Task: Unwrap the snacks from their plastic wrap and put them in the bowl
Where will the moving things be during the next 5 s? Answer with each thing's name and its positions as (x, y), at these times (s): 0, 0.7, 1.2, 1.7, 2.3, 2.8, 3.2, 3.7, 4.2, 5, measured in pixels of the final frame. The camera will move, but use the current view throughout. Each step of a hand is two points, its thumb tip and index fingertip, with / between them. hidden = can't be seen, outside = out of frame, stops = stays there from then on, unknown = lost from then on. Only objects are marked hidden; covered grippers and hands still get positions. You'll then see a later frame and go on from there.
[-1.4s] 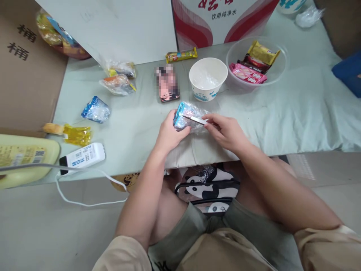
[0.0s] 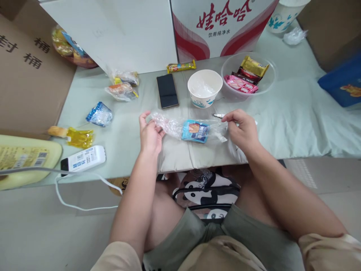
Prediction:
blue snack packets: (195, 132) (197, 132) (196, 141) (199, 138) (206, 131) (217, 123) (218, 124) (200, 131) (264, 78) (248, 70)
clear plastic wrap: (183, 129) (176, 122) (185, 135) (189, 132) (195, 129) (197, 133) (197, 135) (185, 136) (186, 133) (193, 132)
left hand: (157, 119)/(150, 113) (142, 120)/(137, 121) (188, 140)/(184, 146) (176, 126)/(174, 131) (189, 126)/(187, 131) (192, 126)/(190, 131) (192, 126)/(189, 130) (181, 124)/(181, 126) (172, 120)/(171, 123) (174, 121)/(174, 121)
right hand: (230, 123)/(221, 122) (208, 141)/(206, 134) (191, 165)/(188, 160) (207, 137)/(209, 128) (196, 147)/(202, 126) (216, 128)/(218, 127) (217, 128)/(220, 128) (201, 139)/(200, 126) (258, 92)/(263, 78) (249, 63)/(273, 71)

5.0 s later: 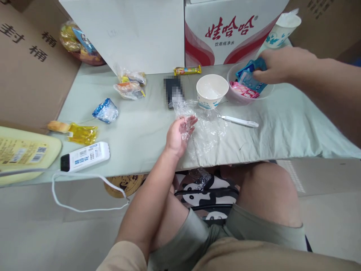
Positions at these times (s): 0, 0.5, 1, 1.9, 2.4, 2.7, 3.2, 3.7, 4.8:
blue snack packets: (252, 76) (252, 74) (250, 76) (246, 79) (251, 85) stops
clear plastic wrap: (202, 129) (201, 130) (200, 131) (197, 129) (189, 134) (204, 129) (214, 125) (210, 142) (217, 185)
left hand: (185, 119)/(184, 119) (185, 120)/(185, 120) (185, 120)/(184, 121) (184, 119)/(183, 119) (164, 114)/(173, 124) (174, 113)/(176, 119) (173, 130)/(170, 115) (174, 138)/(170, 138) (200, 134)/(190, 130)
right hand: (253, 70)/(274, 79) (256, 77)/(257, 78) unknown

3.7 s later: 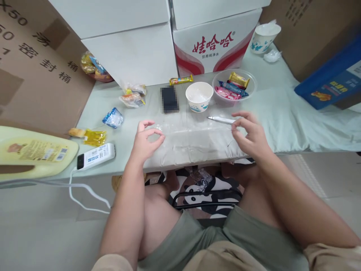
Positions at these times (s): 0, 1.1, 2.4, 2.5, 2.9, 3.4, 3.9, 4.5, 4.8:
clear plastic wrap: (195, 139) (202, 178) (209, 131) (203, 128) (193, 146) (198, 134) (197, 135) (201, 130) (205, 128)
left hand: (165, 137)/(161, 137) (185, 133)/(179, 130) (196, 135)/(192, 131) (193, 133)/(190, 129) (186, 129)/(187, 131) (188, 131)/(182, 120) (193, 133)/(187, 129) (187, 131)/(177, 124) (197, 133)/(192, 128)
right hand: (230, 127)/(232, 131) (192, 157)/(190, 159) (221, 134)/(209, 132) (218, 141)/(205, 141) (219, 135)/(213, 122) (207, 132)/(206, 128) (210, 133)/(204, 126) (213, 132)/(216, 123) (211, 130)/(217, 132)

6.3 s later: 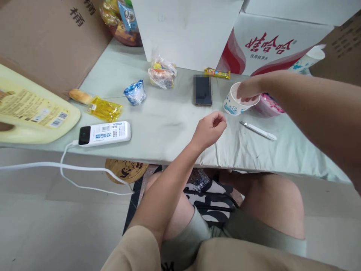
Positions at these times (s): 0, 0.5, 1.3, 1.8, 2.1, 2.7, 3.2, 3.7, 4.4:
white utility knife: (258, 131) (258, 131) (258, 131) (257, 128) (248, 128) (258, 131) (262, 133) stops
yellow and orange snack packets: (161, 76) (160, 78) (235, 122) (229, 116) (233, 120) (222, 122) (232, 135) (235, 127) (240, 129)
clear plastic wrap: (162, 75) (161, 76) (237, 121) (231, 116) (235, 119) (223, 122) (227, 131) (226, 126) (233, 129)
left hand: (223, 124)/(223, 126) (214, 131)/(208, 134) (244, 128)/(232, 117) (243, 124)/(224, 107) (242, 131)/(228, 111) (227, 131)/(222, 114) (223, 116)/(217, 121) (202, 112)/(198, 115) (222, 131)/(221, 126)

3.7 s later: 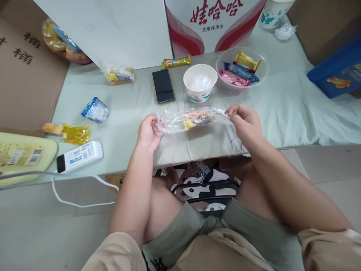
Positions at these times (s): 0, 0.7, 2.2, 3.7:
yellow and orange snack packets: (199, 119) (203, 120) (202, 141) hidden
clear plastic wrap: (189, 120) (197, 122) (188, 135) (181, 131)
left hand: (157, 114)/(155, 119) (181, 128)/(180, 123) (181, 124)/(177, 127) (162, 115)/(159, 117)
right hand: (229, 117)/(225, 117) (221, 119)/(215, 120) (204, 143)/(197, 131) unknown

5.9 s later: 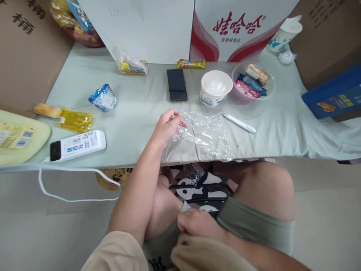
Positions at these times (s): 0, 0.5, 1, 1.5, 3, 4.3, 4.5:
clear plastic wrap: (204, 134) (204, 136) (199, 138) (204, 125) (205, 129) (201, 128) (199, 129)
left hand: (183, 116)/(182, 119) (185, 121)/(183, 124) (179, 120)/(175, 123) (188, 117)/(184, 108) (178, 143)/(175, 144) (175, 124)/(168, 118) (170, 128)/(165, 112)

